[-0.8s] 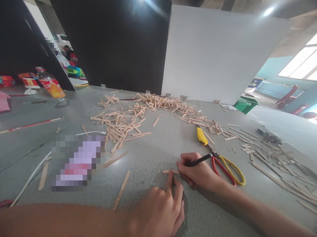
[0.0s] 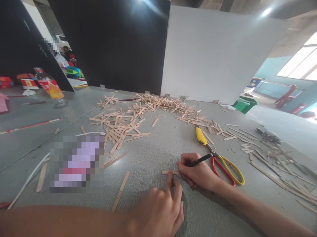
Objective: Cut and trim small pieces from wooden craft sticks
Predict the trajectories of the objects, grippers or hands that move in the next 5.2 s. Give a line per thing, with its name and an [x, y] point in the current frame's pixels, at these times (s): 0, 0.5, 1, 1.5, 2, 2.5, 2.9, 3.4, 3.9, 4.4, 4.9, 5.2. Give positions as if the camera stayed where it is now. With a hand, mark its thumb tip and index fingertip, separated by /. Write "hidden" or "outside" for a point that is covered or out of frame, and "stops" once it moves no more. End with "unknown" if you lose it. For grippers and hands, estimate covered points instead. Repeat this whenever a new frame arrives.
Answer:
black pen: [198, 161] [197, 162] [197, 162] [198, 161] [198, 161] [199, 160] [179, 149] [159, 132] stops
yellow utility knife: [201, 136] [201, 136] [201, 136] [201, 136] [201, 136] [201, 136] [201, 136] [201, 136] [202, 127] [208, 128] [209, 125] [209, 128]
left hand: [178, 203]/[177, 181] [178, 203]/[177, 181] [178, 203]/[177, 181] [178, 203]/[178, 181] [178, 204]/[178, 182] [174, 201]/[175, 181] [178, 198]/[178, 181] [176, 197]/[180, 178] [179, 198]/[181, 178] [179, 198]/[181, 178] [182, 200]/[180, 178] [179, 199]/[181, 179]
right hand: [176, 165]/[185, 172] [175, 165]/[185, 172] [176, 167]/[186, 172] [176, 165]/[185, 172] [175, 166]/[186, 173] [173, 162]/[183, 170] [183, 154]/[180, 143] [209, 137]/[195, 131] [209, 135]/[200, 130] [211, 127]/[210, 123] [214, 126]/[211, 121] [217, 125]/[213, 118]

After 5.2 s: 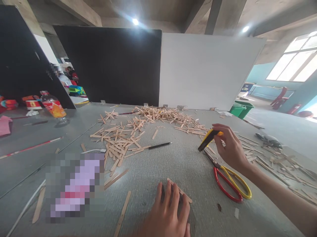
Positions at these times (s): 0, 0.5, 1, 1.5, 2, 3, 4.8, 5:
yellow utility knife: [209, 139] [209, 141] [213, 142] [213, 149] [214, 184] [214, 187] [223, 203] [224, 202]
left hand: [185, 220]/[185, 195] [185, 220]/[184, 196] [185, 220]/[183, 196] [186, 220]/[184, 194] [190, 223]/[186, 192] [191, 225]/[187, 192] [192, 230]/[188, 204] [192, 231]/[190, 200]
right hand: [215, 136]/[211, 129] [209, 139]/[208, 141] [201, 145]/[203, 145] [194, 153]/[192, 158] [184, 178]/[184, 186] [185, 181]/[182, 184] [187, 187]/[187, 194] [188, 187]/[189, 196]

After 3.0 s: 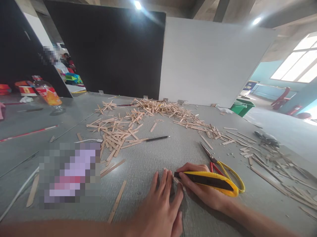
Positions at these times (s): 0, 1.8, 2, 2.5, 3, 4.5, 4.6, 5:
yellow utility knife: [209, 180] [217, 196] [218, 195] [215, 188] [213, 189] [214, 194] stops
left hand: [183, 214]/[181, 184] [184, 219]/[182, 195] [184, 221]/[184, 192] [184, 222]/[186, 190] [185, 223]/[186, 190] [183, 223]/[183, 194] stops
right hand: [180, 173]/[177, 177] [182, 180]/[181, 186] [183, 180]/[184, 188] [182, 175]/[182, 182] [182, 176]/[179, 180] [181, 179]/[180, 185] [181, 178]/[180, 185] [182, 178]/[182, 187]

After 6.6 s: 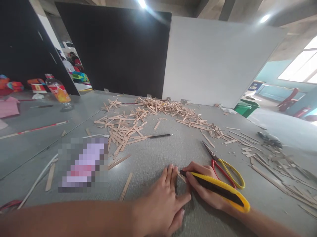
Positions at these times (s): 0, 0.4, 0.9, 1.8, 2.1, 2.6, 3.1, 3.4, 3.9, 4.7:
wooden craft stick: [182, 177] [182, 177] [182, 176] [182, 176] [182, 176] [183, 177] [183, 177] [183, 177] [183, 177] [171, 173]
left hand: [185, 212]/[187, 186] [185, 213]/[186, 188] [185, 213]/[187, 189] [185, 215]/[185, 192] [185, 215]/[188, 193] [185, 212]/[187, 187] [186, 212]/[187, 187] [186, 211]/[187, 186] [186, 211]/[189, 186] [188, 210]/[184, 185]
right hand: [186, 172]/[186, 178] [185, 171]/[184, 177] [185, 171]/[184, 177] [185, 171]/[185, 177] [187, 171]/[185, 177] [186, 171]/[185, 178] [186, 175]/[187, 182] [187, 176]/[185, 179] [189, 176]/[186, 180] [190, 168]/[187, 171]

